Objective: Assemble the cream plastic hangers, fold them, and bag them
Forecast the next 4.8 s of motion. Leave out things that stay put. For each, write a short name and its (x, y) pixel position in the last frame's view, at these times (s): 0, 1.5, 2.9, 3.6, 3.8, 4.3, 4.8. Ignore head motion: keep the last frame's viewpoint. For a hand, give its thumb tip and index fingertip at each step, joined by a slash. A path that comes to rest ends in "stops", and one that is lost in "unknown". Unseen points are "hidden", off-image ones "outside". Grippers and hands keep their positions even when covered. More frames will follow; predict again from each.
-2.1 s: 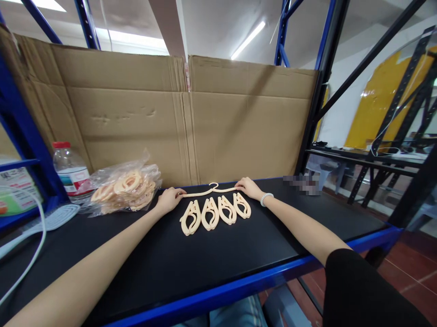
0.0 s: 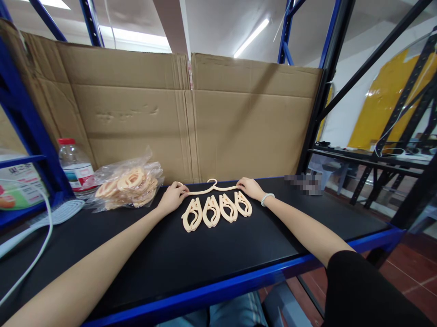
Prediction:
cream folding hanger: (214, 188) (207, 176) (209, 182) (209, 181) (210, 182) (212, 186) (214, 211)
left hand: (187, 193)/(188, 194) (179, 192)/(179, 192) (187, 201)/(189, 194) (188, 202)/(190, 195) stops
right hand: (238, 186)/(237, 188) (239, 184)/(238, 186) (246, 190)/(242, 188) (242, 189)/(238, 178) (242, 189)/(237, 183) (243, 186)/(239, 182) (239, 187)/(239, 180)

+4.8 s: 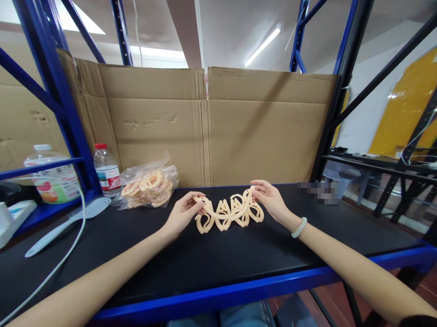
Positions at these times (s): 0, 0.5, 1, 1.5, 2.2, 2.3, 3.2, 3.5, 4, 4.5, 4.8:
cream folding hanger: (227, 213) (226, 219) (227, 218) (227, 222) (226, 219) (227, 220) (253, 201) (269, 204) (266, 203) (268, 208) (266, 204)
cream folding hanger: (256, 212) (256, 212) (256, 212) (256, 212) (256, 212) (256, 212) (256, 212) (256, 212) (256, 212) (252, 208) (251, 204)
cream folding hanger: (204, 221) (204, 221) (204, 221) (204, 221) (204, 221) (204, 221) (204, 221) (204, 221) (204, 221) (202, 215) (203, 211)
left hand: (205, 202)/(205, 198) (214, 205)/(213, 195) (219, 211)/(217, 198) (223, 217)/(224, 205) (221, 215)/(220, 206) (221, 215)/(221, 205) (217, 217)/(219, 206) (216, 226)/(221, 211) (219, 236)/(223, 215) (225, 242)/(229, 219) (225, 236)/(228, 215)
right hand: (252, 191)/(251, 185) (236, 207)/(231, 202) (233, 210)/(229, 208) (230, 217)/(228, 213) (234, 211)/(230, 210) (234, 212)/(229, 210) (254, 191)/(249, 187) (268, 199)/(265, 194) (256, 209)/(253, 195) (236, 231)/(233, 210) unknown

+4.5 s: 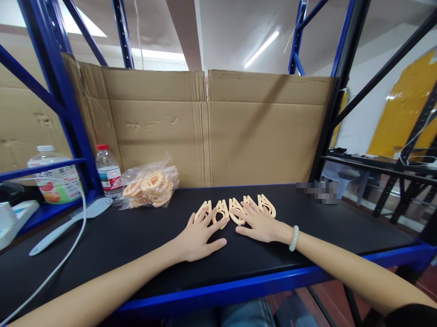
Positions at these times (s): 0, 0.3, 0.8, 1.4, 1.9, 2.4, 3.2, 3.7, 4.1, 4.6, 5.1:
cream folding hanger: (267, 207) (265, 204) (263, 199) (257, 192) (250, 187) (250, 187) (250, 187) (255, 192) (260, 196) (262, 189) (245, 200)
cream folding hanger: (251, 207) (250, 203) (248, 198) (244, 192) stops
cream folding hanger: (237, 213) (236, 208) (235, 201) (233, 195) stops
cream folding hanger: (221, 214) (220, 210) (221, 202) (220, 195) stops
cream folding hanger: (203, 213) (203, 210) (206, 202) (207, 195) stops
clear plastic bag: (151, 176) (151, 176) (151, 176) (151, 176) (152, 177) (173, 162) (228, 224) (232, 225) stops
left hand: (224, 241)/(229, 219) (224, 235)/(228, 214) (228, 221)/(228, 205) (226, 211)/(229, 196) (191, 168)/(193, 162) (183, 171)/(184, 174) (220, 219)/(223, 212) (220, 229)/(227, 217) (215, 226)/(227, 226) (220, 225)/(234, 220) (223, 228)/(236, 219)

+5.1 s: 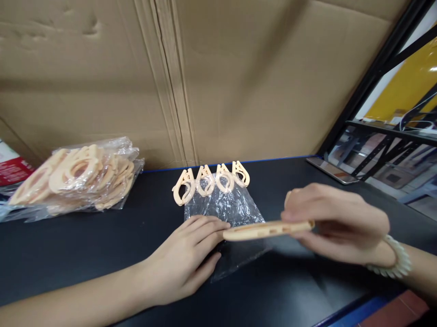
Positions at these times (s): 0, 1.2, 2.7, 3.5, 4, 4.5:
cream folding hanger: (266, 230) (238, 214) (243, 202) (241, 205) stops
cream folding hanger: (240, 174) (240, 174) (240, 174) (240, 174) (246, 175) (255, 169)
clear plastic bag: (229, 223) (228, 225) (231, 229) (232, 234) (232, 238) (232, 234)
left hand: (216, 254)/(238, 237) (215, 261)/(246, 233) (216, 266)/(249, 240) (199, 268)/(220, 263) (195, 280)/(222, 260) (201, 275)/(227, 248)
right hand: (292, 227)/(283, 220) (252, 260)/(245, 248) (251, 239)/(238, 229) (261, 171)/(245, 168) (257, 173)/(242, 171) (265, 172)/(259, 170)

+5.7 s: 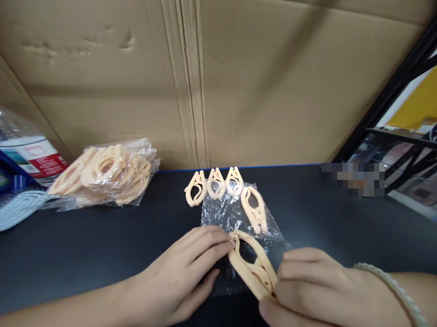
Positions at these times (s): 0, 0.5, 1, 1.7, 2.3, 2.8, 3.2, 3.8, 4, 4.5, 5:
cream folding hanger: (254, 209) (254, 209) (254, 209) (254, 209) (254, 209) (254, 209) (254, 209) (254, 209) (254, 209) (254, 213) (245, 209)
cream folding hanger: (254, 265) (232, 232) (226, 219) (218, 215) (218, 221) (219, 221) (218, 220) (210, 209) stops
clear plastic bag: (240, 236) (243, 239) (241, 239) (238, 241) (239, 246) (241, 246) (241, 246) (240, 244) (239, 244) (241, 249) (236, 240)
left hand: (213, 268)/(243, 249) (215, 273)/(246, 253) (214, 274)/(246, 255) (209, 274)/(239, 257) (209, 277)/(235, 271) (215, 280)/(238, 273) (211, 277)/(234, 276) (211, 278)/(231, 279) (206, 277)/(229, 277) (211, 269)/(236, 244) (206, 258)/(226, 242)
right hand: (283, 311)/(260, 308) (259, 287)/(235, 270) (245, 276)/(230, 256) (247, 307)/(227, 249) outside/(231, 268) outside/(233, 271) outside/(225, 268) outside/(223, 256) (250, 313)/(233, 267) (274, 246)/(259, 225) (260, 204)/(253, 200)

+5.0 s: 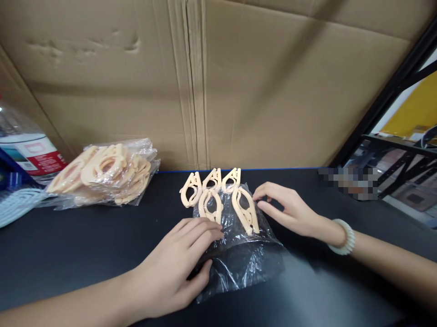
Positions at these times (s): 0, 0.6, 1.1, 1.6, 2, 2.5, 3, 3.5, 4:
cream folding hanger: (231, 181) (232, 181) (245, 180) (246, 180) (246, 178) (251, 175) (255, 173) (263, 173) hidden
left hand: (206, 259)/(226, 243) (202, 261)/(219, 268) (204, 259)/(225, 260) (206, 259)/(229, 254) (204, 260)/(230, 252) (205, 260)/(232, 251) (205, 256)/(231, 250) (205, 256)/(230, 248) (204, 252)/(228, 240)
right hand: (260, 206)/(253, 202) (245, 177)/(231, 173) (262, 186)/(253, 181) (263, 185)/(255, 182) (264, 183)/(256, 181) (268, 176)/(264, 173) (270, 173)/(267, 170) (278, 168)/(276, 164) (315, 282)/(307, 266)

